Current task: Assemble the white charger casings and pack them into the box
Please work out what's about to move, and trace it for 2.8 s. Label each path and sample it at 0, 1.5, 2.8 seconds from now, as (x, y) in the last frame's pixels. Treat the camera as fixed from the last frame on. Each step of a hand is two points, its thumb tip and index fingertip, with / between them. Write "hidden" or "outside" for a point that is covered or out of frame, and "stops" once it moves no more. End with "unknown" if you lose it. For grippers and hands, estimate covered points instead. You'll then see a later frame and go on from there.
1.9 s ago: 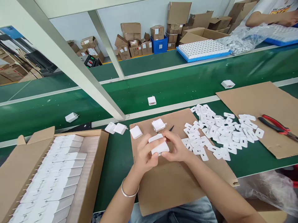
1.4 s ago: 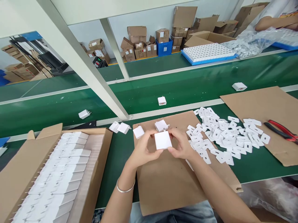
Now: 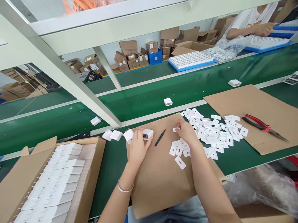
white charger casing: (148, 133) (141, 140) hidden
white slotted end cap: (176, 129) (148, 136) hidden
left hand: (150, 137)/(146, 130) (145, 147)/(143, 139) unknown
right hand: (179, 129)/(175, 125) (151, 139)/(150, 133) unknown

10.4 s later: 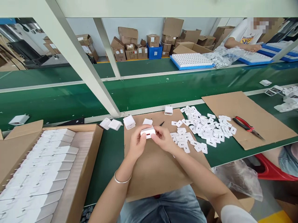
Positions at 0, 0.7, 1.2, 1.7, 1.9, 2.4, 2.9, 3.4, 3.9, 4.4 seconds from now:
white charger casing: (148, 132) (156, 132) (156, 129) (129, 118) stops
white charger casing: (148, 122) (148, 122) (148, 122) (148, 122) (148, 122) (146, 125) (151, 129) (148, 131) (147, 130) (149, 134)
black tweezers: (161, 125) (161, 125) (161, 125) (161, 125) (161, 125) (161, 125) (161, 125) (161, 125) (159, 128) (176, 120)
white slotted end cap: (148, 134) (155, 136) hidden hidden hidden hidden hidden hidden hidden hidden
white slotted end cap: hidden (179, 121) (179, 121) (177, 122) (177, 122) (168, 127) (167, 131) (166, 128) (177, 121) (177, 121)
left hand: (146, 132)/(151, 127) (155, 135)/(158, 129) (156, 138)/(153, 126) (130, 122)/(126, 114) (135, 124)/(129, 112) (149, 134)/(153, 124) (147, 127)/(152, 126) (141, 129)/(151, 128) (152, 133)/(146, 127) (154, 134)/(147, 130)
right hand: (149, 135)/(157, 138) (156, 132)/(157, 136) (155, 136)/(159, 132) (174, 123)/(178, 118) (177, 123)/(178, 122) (165, 131)/(166, 125) (169, 127)/(170, 129) (167, 129)/(168, 130) (162, 128)/(159, 128) (176, 120)/(166, 118)

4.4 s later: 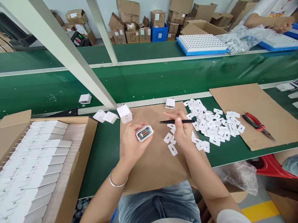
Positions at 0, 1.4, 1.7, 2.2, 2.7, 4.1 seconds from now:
white charger casing: (144, 133) (147, 132) (146, 132) (147, 132) (139, 126) (146, 130)
black tweezers: (177, 121) (168, 136) (170, 134) (175, 131) (160, 130) (159, 139)
white slotted end cap: (178, 116) (178, 116) (178, 116) (178, 116) (178, 116) (152, 130)
left hand: (151, 131)/(143, 128) (149, 131)/(148, 127) (149, 131)/(148, 128) (150, 130)/(150, 127) (149, 127)/(143, 122) (143, 126)/(149, 128)
right hand: (177, 118)/(165, 115) (158, 137)/(155, 135) (160, 136)/(158, 134) (164, 131)/(162, 131) (168, 124)/(157, 120) (155, 132)/(148, 125)

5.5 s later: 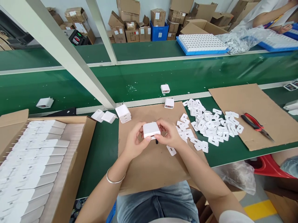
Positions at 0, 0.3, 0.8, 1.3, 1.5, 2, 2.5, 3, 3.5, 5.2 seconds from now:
white charger casing: (151, 129) (152, 130) (151, 131) (152, 128) (152, 128) (151, 129) (152, 128) (143, 124) (117, 109) (118, 108)
white slotted end cap: (152, 136) (154, 137) (152, 135) (153, 132) (153, 132) (152, 135) (153, 131) (145, 131) hidden hidden
left hand: (152, 135)/(149, 130) (152, 138)/(151, 128) (149, 130)/(149, 132) (152, 131)/(151, 129) (151, 129)/(150, 130) (149, 132)/(151, 127) (151, 130)/(152, 128) (147, 129)/(141, 120) (121, 112)/(112, 103) unknown
right hand: (152, 136)/(159, 132) (153, 138)/(160, 131) (151, 135)/(159, 133) (151, 129)/(160, 131) (151, 128)/(160, 131) (152, 135)/(158, 131) (156, 126)/(160, 131) (150, 133)/(152, 125) (182, 115)/(185, 109) (170, 116)/(172, 111)

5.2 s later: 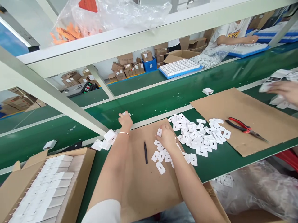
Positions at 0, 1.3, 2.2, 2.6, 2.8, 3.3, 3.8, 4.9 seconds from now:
white charger casing: hidden (105, 153) (91, 169) (95, 164) (93, 164) (99, 167) (99, 163) (89, 164)
black tweezers: (146, 152) (146, 152) (158, 142) (143, 158) (145, 160) (149, 152) (147, 146) (142, 158)
white slotted end cap: (159, 132) (147, 138) stops
right hand: (158, 135)/(160, 130) (151, 135)/(153, 138) (156, 131)/(149, 132) (138, 158)/(140, 154) (139, 158)/(143, 156) (144, 149)/(149, 154) (143, 148)/(146, 145) (139, 158)/(135, 157)

